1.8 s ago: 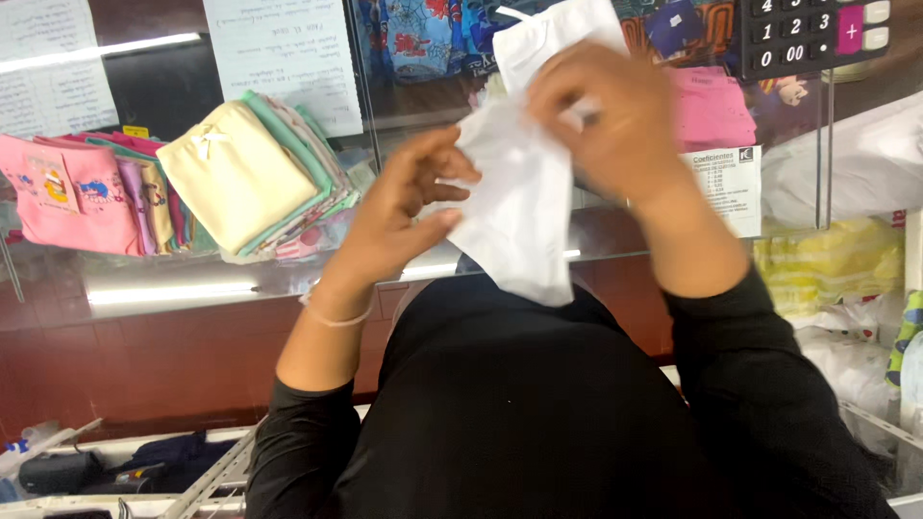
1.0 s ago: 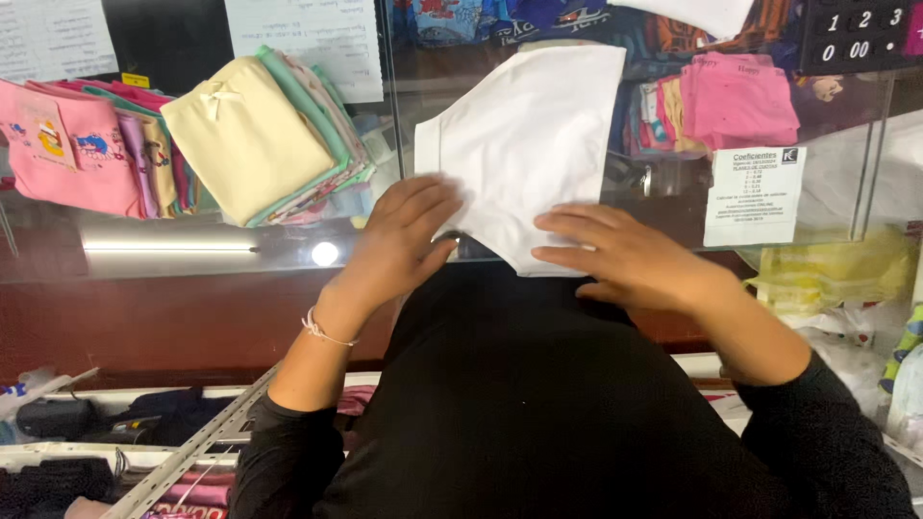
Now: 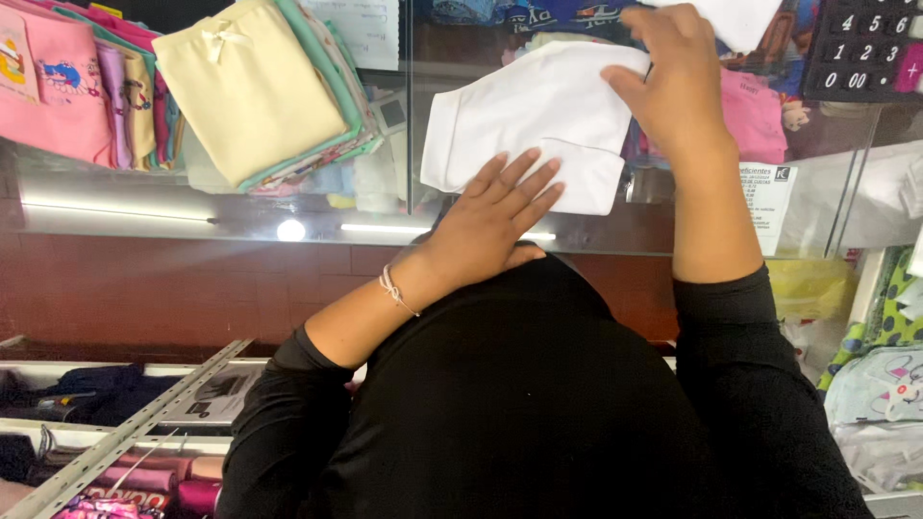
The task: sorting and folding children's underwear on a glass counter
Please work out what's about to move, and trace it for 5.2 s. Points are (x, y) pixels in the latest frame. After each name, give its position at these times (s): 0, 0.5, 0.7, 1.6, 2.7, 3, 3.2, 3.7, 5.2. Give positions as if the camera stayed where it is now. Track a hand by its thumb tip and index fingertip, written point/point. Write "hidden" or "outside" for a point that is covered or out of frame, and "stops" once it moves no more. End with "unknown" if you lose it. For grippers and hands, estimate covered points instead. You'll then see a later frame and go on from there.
plain white underwear with bow: (531, 127) (518, 156) (519, 146) (532, 135) (279, 103) (260, 99) (253, 96) (227, 83) (227, 83)
plain white underwear with bow: (733, 17) (733, 17) (733, 17) (733, 17) (733, 17) (733, 17) (733, 17) outside (663, 190)
left hand: (541, 253)/(563, 185) (541, 248)/(550, 194) (532, 249)/(536, 186) (496, 134)/(518, 100) (197, 134)/(110, 101) (189, 141)/(126, 105) (188, 137)/(106, 85) (348, 219)/(355, 191) (462, 185)/(461, 172)
right hand: (614, 72)/(625, 21) (585, 173)/(590, 168) (566, 202)/(568, 189) (565, 173)/(569, 153) (290, 109)/(270, 2) (294, 89)/outside (300, 106)/(258, 21) (587, 78)/(623, 24) (805, 167)/(769, 167)

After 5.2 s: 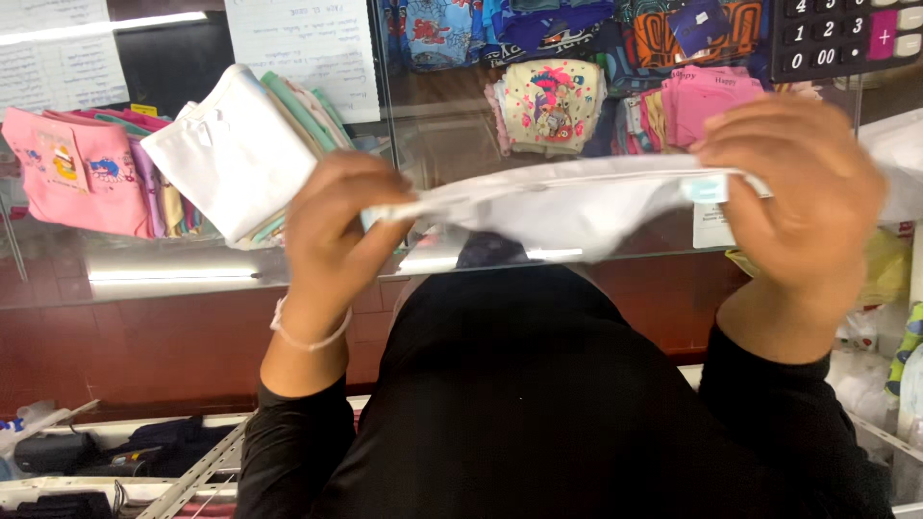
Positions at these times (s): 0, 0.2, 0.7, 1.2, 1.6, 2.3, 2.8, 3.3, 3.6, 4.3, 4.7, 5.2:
plain white underwear with bow: (562, 202) (559, 157) (537, 125) (530, 130) (529, 122) (513, 139) (497, 166) (507, 127) (497, 124) (437, 170) (233, 172) (237, 161)
left hand: (410, 219)/(412, 207) (450, 333)/(472, 311) (448, 238)/(449, 210) (467, 255)/(473, 234) (554, 248)/(560, 181) (537, 238)/(534, 199) (504, 275)/(533, 225) (471, 117)/(465, 93) (478, 160)/(428, 90) (373, 237)/(318, 177) (179, 213)/(95, 171) (196, 235)/(84, 188)
right hand: (735, 158)/(703, 162) (780, 100)/(727, 126) (515, 270)/(504, 234) (570, 184)/(565, 155) (613, 104)/(624, 72) (566, 188)/(560, 189) (547, 274)/(533, 231) (546, 126)/(544, 93) (516, 138)/(545, 121) (451, 209)/(449, 150) (235, 174)/(208, 93) (282, 166)/(281, 116)

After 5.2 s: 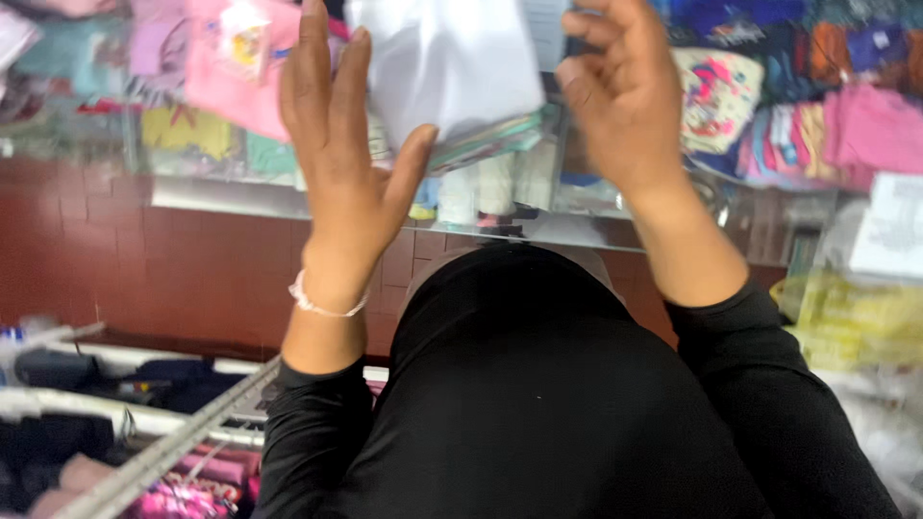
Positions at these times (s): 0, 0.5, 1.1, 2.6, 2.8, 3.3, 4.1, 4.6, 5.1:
pink ruffled underwear: hidden hidden hidden (677, 208) (642, 234) (653, 283) (837, 257) (825, 166) (825, 180)
white ruffled underwear: hidden hidden hidden (693, 228) (647, 256) (680, 292) (837, 164) outside outside
cream cartoon-print underwear: (717, 98) (717, 98) (717, 98) (715, 267) (681, 292) (731, 347) outside outside outside
left hand: (440, 126)/(369, 40) (536, 264)/(561, 217) (594, 264)/(638, 286) (693, 278)/(669, 227) (646, 311)/(626, 260) (682, 359)/(642, 285) (860, 241)/(840, 161) (796, 222)/(779, 164) (764, 170)/(782, 104)
right hand: (560, 67)/(578, 9) (607, 276)/(597, 258) (623, 277)/(618, 268) (713, 245)/(701, 202) (685, 289)/(663, 234) (783, 331)/(749, 268) (857, 272)/outside outside (919, 184)/outside

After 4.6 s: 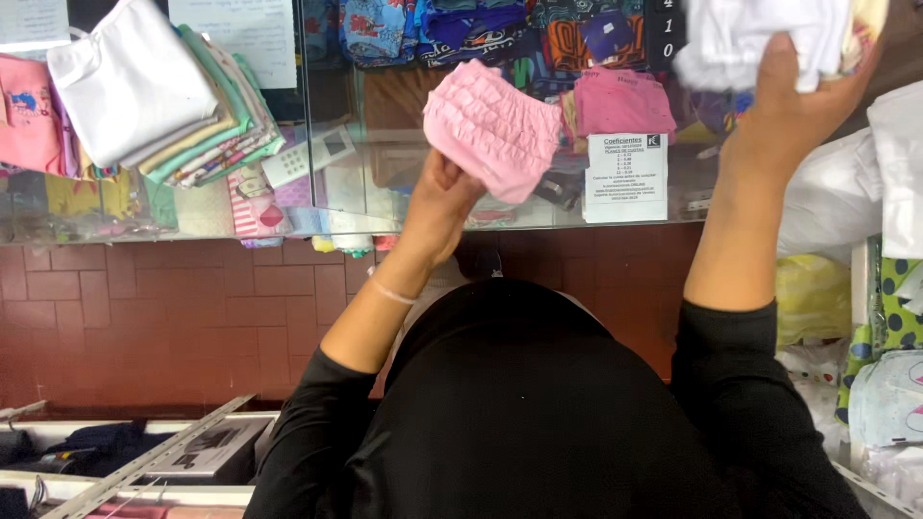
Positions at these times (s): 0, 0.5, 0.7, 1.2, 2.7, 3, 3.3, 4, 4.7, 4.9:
pink ruffled underwear: (492, 130) (498, 139) (495, 140) (519, 133) (462, 173) (455, 136) (455, 114) (427, 109) (395, 107) (395, 107)
white ruffled underwear: (750, 40) (658, 44) stops
cream cartoon-print underwear: (862, 32) (722, 13) (722, 13) (722, 13) (722, 13) (722, 13) (722, 13) (722, 13) (716, 40) (715, 48)
left hand: (480, 180)/(465, 134) (442, 140)/(428, 82) (453, 137)/(478, 62) (414, 135)/(394, 113) (419, 235)/(429, 215) (400, 167)/(399, 167) (405, 107)/(381, 116) (480, 136)/(464, 74) (501, 198)/(505, 166) (497, 214)/(505, 188)
right hand: (774, 39)/(856, 12) (553, 132)/(557, 75) (524, 138)/(510, 91) (602, 121)/(602, 90) (508, 226)/(484, 208) (503, 158)/(510, 161) (490, 98)/(495, 78) (561, 90)/(578, 40) (808, 6)/(828, 8) (706, 131)/(717, 86)

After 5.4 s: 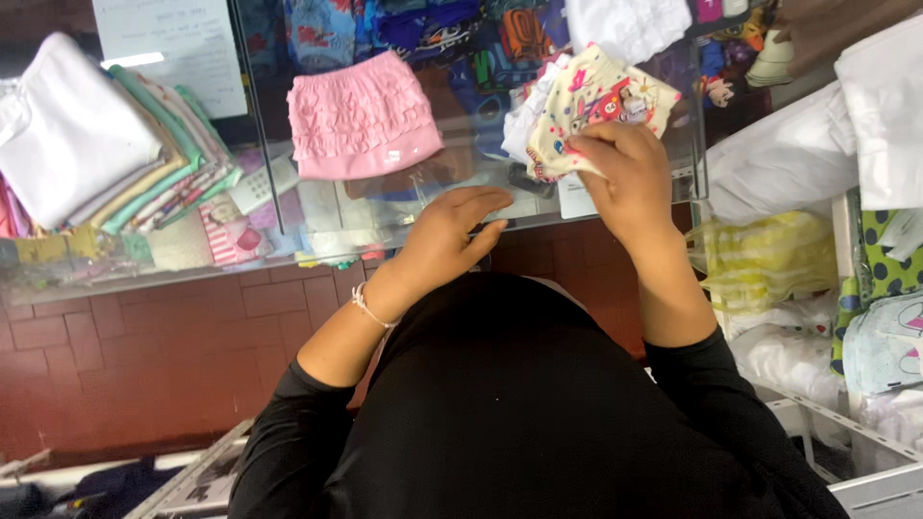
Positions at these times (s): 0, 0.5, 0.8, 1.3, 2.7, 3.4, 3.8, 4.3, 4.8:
white ruffled underwear: (528, 123) (528, 123) (587, 119) (584, 126) (418, 184) (412, 171) (411, 166) (410, 142) (373, 106)
cream cartoon-print underwear: (603, 110) (795, 65) (729, 45) (629, 14) stops
left hand: (501, 222)/(510, 200) (488, 201)/(491, 162) (540, 120)/(534, 58) (530, 136)/(572, 101) (384, 270)/(343, 245) (409, 267)/(394, 216) (369, 207)/(367, 201) (383, 171)/(331, 116) (333, 133)/(288, 99)
right hand: (576, 159)/(573, 137) (836, 71)/(855, 31) (766, 22)/outside (607, 134)/(612, 97) (498, 219)/(515, 159) (481, 252)/(456, 200) (472, 186)/(470, 171) (430, 162)/(440, 109) (406, 120)/(418, 39)

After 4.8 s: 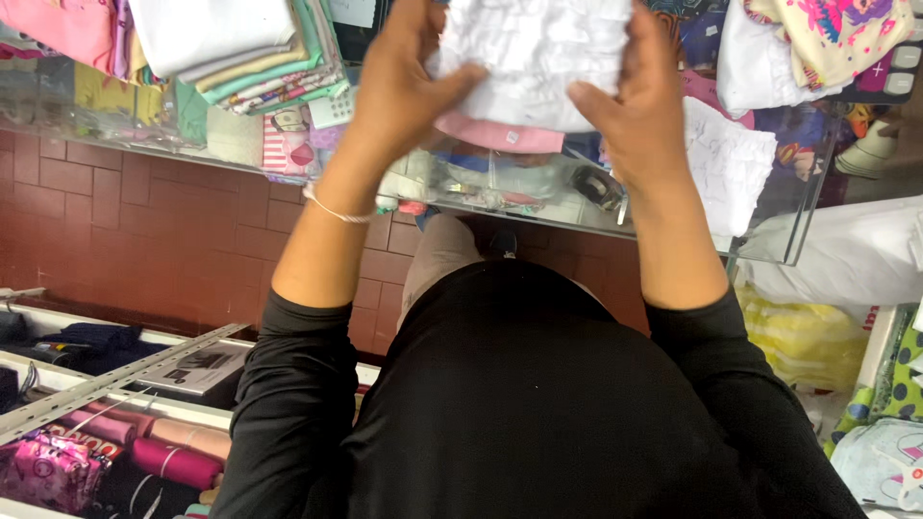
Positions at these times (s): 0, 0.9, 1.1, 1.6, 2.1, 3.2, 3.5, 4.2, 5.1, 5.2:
white ruffled underwear: (531, 61) (477, 58) stops
white ruffled underwear: (721, 166) (701, 159) (696, 157) (644, 205) (668, 244) (653, 126) (649, 130) (649, 153) (464, 45) (463, 44)
left hand: (479, 75)/(456, 25) (540, 87)/(537, 21) (594, 118)/(600, 56) (593, 187)/(632, 174) (595, 215)/(600, 202) (595, 219)/(609, 176) (565, 248)/(623, 166) (605, 158)/(600, 98) (407, 68)/(406, 6) (407, 66)/(404, 6)
right hand: (562, 86)/(612, 6) (755, 155)/(781, 121) (718, 177)/(777, 126) (673, 197)/(682, 187) (724, 261)/(746, 249) (620, 227)/(644, 188) (642, 243)/(663, 179) (695, 174)/(720, 141) (523, 62)/outside (525, 61)/outside

